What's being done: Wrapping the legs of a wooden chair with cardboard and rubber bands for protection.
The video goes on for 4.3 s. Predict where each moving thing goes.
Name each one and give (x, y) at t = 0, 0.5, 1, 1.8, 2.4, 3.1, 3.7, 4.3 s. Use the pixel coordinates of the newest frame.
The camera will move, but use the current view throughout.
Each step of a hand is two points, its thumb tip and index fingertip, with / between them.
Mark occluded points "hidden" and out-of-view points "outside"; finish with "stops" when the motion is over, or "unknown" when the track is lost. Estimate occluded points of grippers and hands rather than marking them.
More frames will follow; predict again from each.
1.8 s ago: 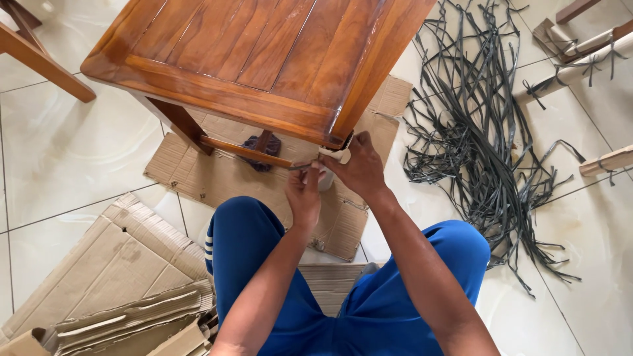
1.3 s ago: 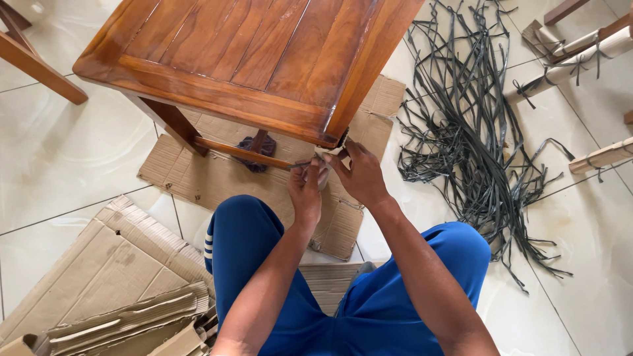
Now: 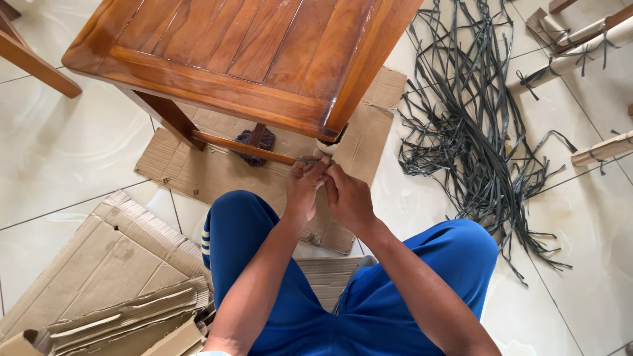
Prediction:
right hand: (326, 176)/(326, 179) (332, 159)/(331, 154) (323, 153)/(331, 163) (331, 164)/(325, 159) (330, 158)/(330, 159) (334, 157)/(330, 156) (343, 164)/(335, 157) (341, 148)/(339, 140)

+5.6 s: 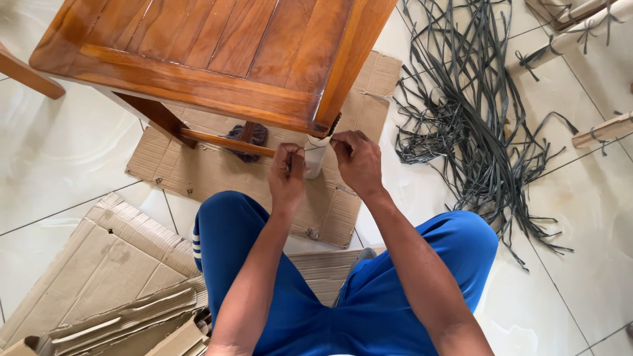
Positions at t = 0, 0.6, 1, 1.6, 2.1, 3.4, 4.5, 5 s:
left hand: (299, 151)/(303, 156) (312, 155)/(315, 158) (316, 156)/(317, 160) (317, 155)/(323, 149) (318, 154)/(323, 154) (316, 156)/(320, 155) (311, 154)/(313, 148) (310, 154)/(312, 148)
right hand: (335, 143)/(331, 141) (332, 153)/(333, 147) (323, 158)/(318, 153) (328, 155)/(324, 154) (330, 154)/(332, 153) (323, 160)/(320, 155) (336, 154)/(334, 154) (339, 155)/(339, 157)

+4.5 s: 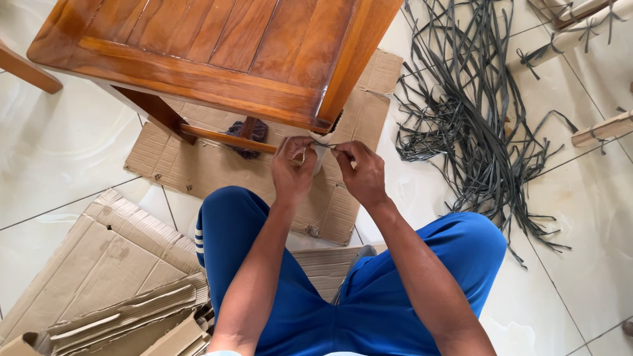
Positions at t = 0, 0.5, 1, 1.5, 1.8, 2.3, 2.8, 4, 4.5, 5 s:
black rubber strip: hidden hidden hidden hidden hidden hidden hidden (322, 192) (327, 191) (358, 140)
left hand: (312, 150)/(314, 144) (310, 150)/(313, 143) (307, 167)/(306, 162) (266, 198)/(261, 193) (254, 215)/(250, 210) (297, 211)/(294, 204) (341, 218)/(340, 213) (327, 193)/(322, 198) (315, 180)/(317, 189) (290, 141)/(291, 134)
right hand: (336, 150)/(335, 150) (340, 151)/(340, 153) (330, 183)/(332, 183) (291, 223)/(291, 219) (275, 225)/(274, 221) (309, 211)/(309, 208) (391, 190)/(401, 181) (328, 203)/(324, 204) (327, 189)/(327, 192) (361, 136)/(360, 143)

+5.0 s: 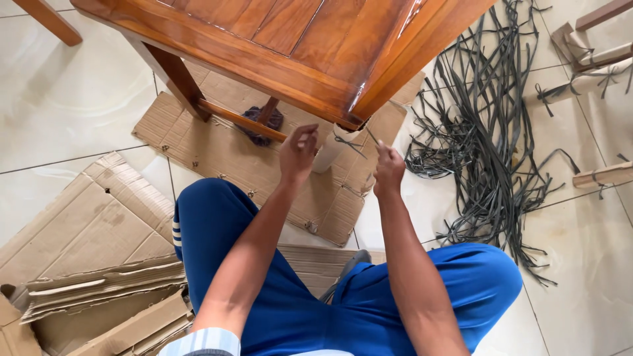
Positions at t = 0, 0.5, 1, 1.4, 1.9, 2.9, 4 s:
black rubber strip: (377, 145) (360, 135) (340, 147) (337, 160) (337, 165) (354, 151) (333, 160)
left hand: (315, 135)/(317, 128) (326, 132)/(330, 128) (320, 151)/(317, 147) (331, 166)/(329, 163) (337, 165)/(334, 165) (345, 157)/(341, 158) (334, 163)/(333, 159)
right hand: (381, 142)/(379, 149) (351, 129)/(351, 133) (360, 150)/(357, 152) (341, 167)/(337, 168) (341, 172)/(336, 176) (379, 163)/(378, 163) (329, 176)/(325, 178)

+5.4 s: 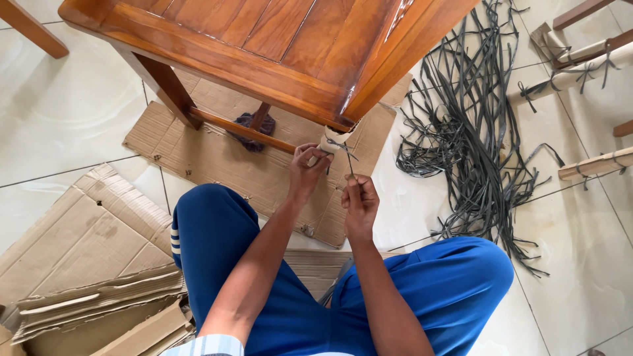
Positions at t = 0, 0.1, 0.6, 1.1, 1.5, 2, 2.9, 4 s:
black rubber strip: (349, 165) (350, 164) (328, 168) (325, 170) (326, 170) (328, 167) stops
left hand: (331, 159)/(325, 158) (331, 158)/(324, 158) (333, 161)/(327, 159) (325, 166)/(320, 168) (333, 172)/(327, 169) (327, 178)/(329, 174) (327, 166)/(323, 168) (333, 173)/(330, 167)
right hand: (352, 180)/(349, 179) (354, 181)/(350, 181) (320, 180)/(316, 186) (322, 186)/(318, 191) (341, 176)/(335, 179) (332, 162)/(330, 165) (334, 169)/(330, 169) (334, 172)/(329, 170)

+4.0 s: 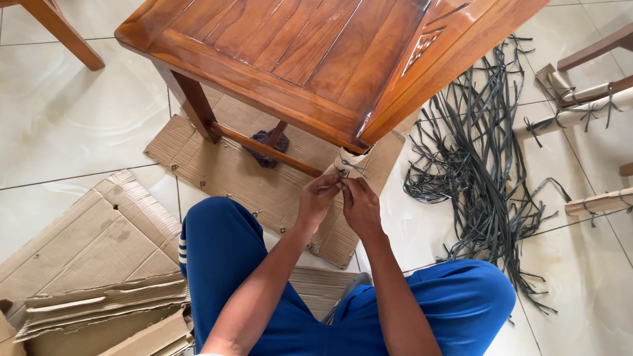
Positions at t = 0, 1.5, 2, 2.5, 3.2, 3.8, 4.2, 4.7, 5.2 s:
left hand: (343, 186)/(340, 180) (330, 182)/(340, 176) (329, 183)/(337, 181) (335, 186)/(338, 185) (338, 178)/(339, 177) stops
right hand: (345, 185)/(340, 183) (362, 173)/(361, 167) (353, 185)/(353, 179) (344, 184)/(343, 175) (344, 181)/(342, 175) (346, 179)/(350, 179) (344, 180)/(344, 176) stops

